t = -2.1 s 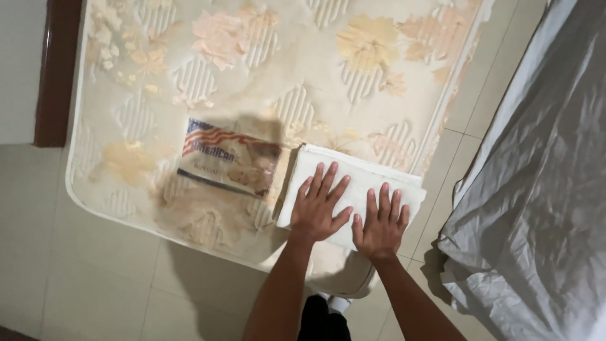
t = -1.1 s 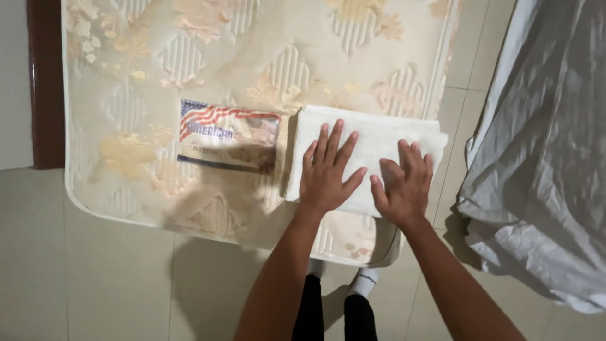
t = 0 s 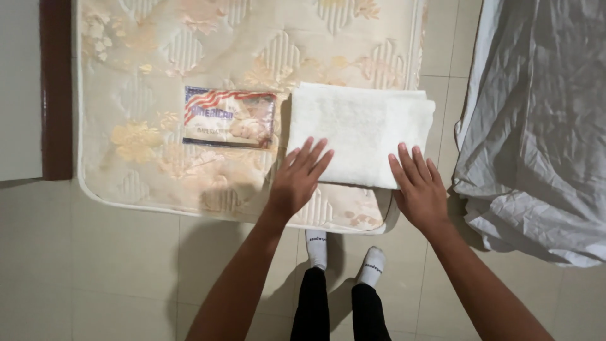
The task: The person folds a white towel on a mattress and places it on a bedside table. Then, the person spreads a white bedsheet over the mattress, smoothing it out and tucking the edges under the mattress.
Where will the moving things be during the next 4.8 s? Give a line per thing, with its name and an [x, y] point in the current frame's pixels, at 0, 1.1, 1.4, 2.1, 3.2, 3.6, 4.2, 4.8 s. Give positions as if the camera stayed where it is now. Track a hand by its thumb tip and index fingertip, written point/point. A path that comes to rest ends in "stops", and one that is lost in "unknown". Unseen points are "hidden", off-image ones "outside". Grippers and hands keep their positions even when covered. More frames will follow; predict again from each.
folded white towel: [360, 136] [358, 136] [365, 142] outside outside hidden hidden hidden
left hand: [317, 183]/[331, 153] [308, 154]/[326, 140] [312, 171]/[332, 146] [505, 247]/[598, 206] outside unknown
right hand: [398, 192]/[391, 156] [391, 185]/[395, 146] [410, 191]/[413, 145] outside outside unknown

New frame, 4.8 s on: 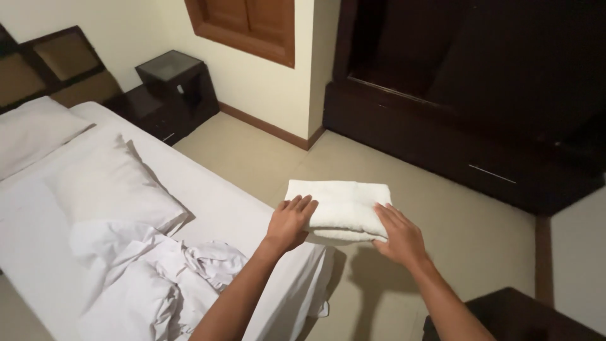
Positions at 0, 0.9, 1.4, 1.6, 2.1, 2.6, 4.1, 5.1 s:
folded white towel: [338, 209] [340, 143] [333, 118] [328, 113] [305, 100] [274, 85] [201, 42] [174, 50]
left hand: [301, 227]/[314, 203] [312, 165]/[319, 143] [313, 141]/[315, 119] [308, 134]/[310, 114] [296, 124]/[293, 105] [263, 103]/[261, 87] [193, 55]/[188, 44] [167, 56]/[161, 53]
right hand: [375, 240]/[375, 205] [376, 162]/[370, 135] [366, 131]/[357, 107] [359, 122]/[349, 100] [334, 104]/[321, 86] [300, 89]/[287, 72] [222, 41]/[208, 32] [190, 46]/[180, 42]

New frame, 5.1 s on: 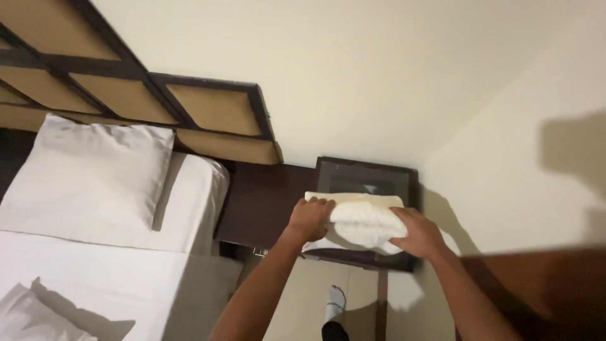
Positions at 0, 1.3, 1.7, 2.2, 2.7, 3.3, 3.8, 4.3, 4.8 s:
folded white towel: [356, 222] [349, 306] [350, 319] [332, 324] [330, 318] [327, 315] [334, 306] [335, 297] [348, 279]
left hand: [326, 230]/[330, 208] [317, 307]/[315, 273] [335, 295]/[324, 259] [311, 301]/[336, 270] [305, 299]/[322, 271] [306, 301]/[321, 273] [298, 308]/[312, 275] [283, 284]/[308, 282] [291, 263]/[320, 263]
right hand: [393, 241]/[393, 207] [352, 340]/[382, 336] [369, 334]/[404, 340] [345, 325]/[365, 298] [339, 323]/[356, 290] [337, 321]/[350, 292] [334, 329]/[360, 311] [333, 338]/[346, 317] [349, 319]/[356, 299]

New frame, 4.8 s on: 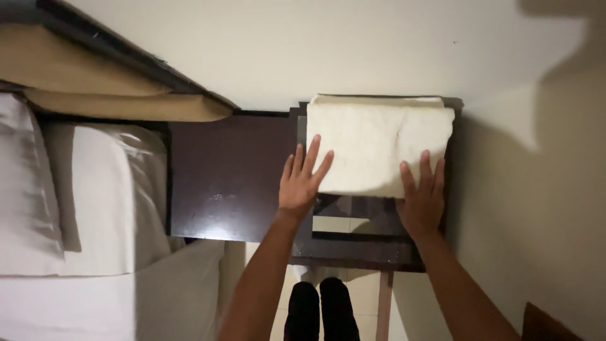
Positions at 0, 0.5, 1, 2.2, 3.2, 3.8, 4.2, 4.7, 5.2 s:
folded white towel: [379, 147] [377, 140] [370, 141] [300, 98] [300, 98] hidden hidden hidden hidden
left hand: [300, 174]/[333, 151] [322, 179]/[332, 141] [354, 181]/[351, 131] [256, 189]/[221, 163] outside outside outside outside outside
right hand: [403, 187]/[402, 163] [385, 191]/[400, 152] [355, 187]/[374, 138] [318, 156]/[308, 105] [122, 275]/[55, 259] outside outside outside outside

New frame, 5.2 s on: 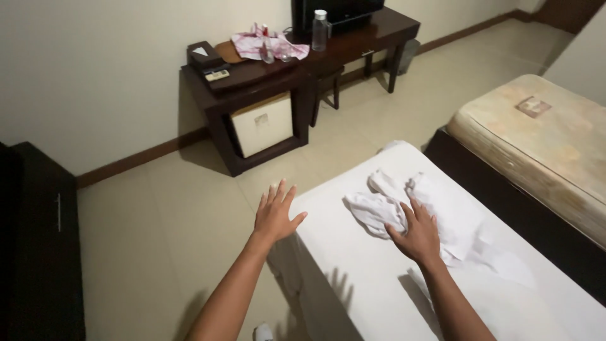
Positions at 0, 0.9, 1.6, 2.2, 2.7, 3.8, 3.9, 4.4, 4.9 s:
left hand: [305, 215]/[293, 185] [224, 147]/[213, 125] [206, 79]/[195, 64] [231, 61]/[225, 49] [263, 48]/[264, 35] [345, 32]/[352, 21] [354, 34]/[362, 23] [389, 39]/[400, 29] [437, 45]/[453, 35]
right hand: [386, 226]/[403, 202] [295, 145]/[304, 126] [266, 84]/[273, 68] [295, 75]/[305, 62] [312, 70]/[327, 59] [378, 67]/[396, 59] [387, 69]/[405, 62] [419, 77]/[440, 73] [455, 88]/[476, 86]

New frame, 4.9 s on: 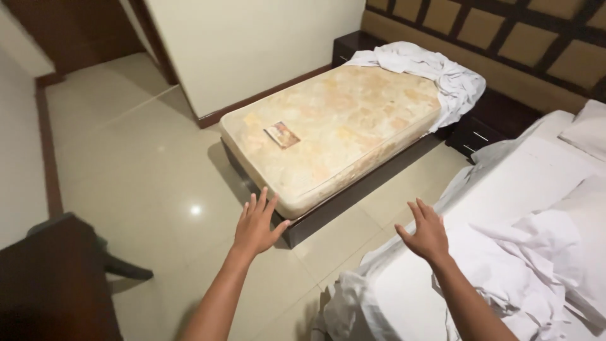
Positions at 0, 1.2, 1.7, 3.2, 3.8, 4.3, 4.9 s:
left hand: [287, 223]/[274, 194] [343, 115]/[342, 97] [367, 99]/[367, 83] [420, 69]/[417, 58] [439, 76]/[433, 69] [452, 87]/[446, 79] [445, 84]/[444, 85]
right hand: [397, 225]/[411, 200] [424, 142]/[442, 128] [436, 124]/[453, 112] [467, 76]/[478, 68] [475, 76]/[479, 69] [468, 90]/[468, 82] [458, 89]/[456, 81]

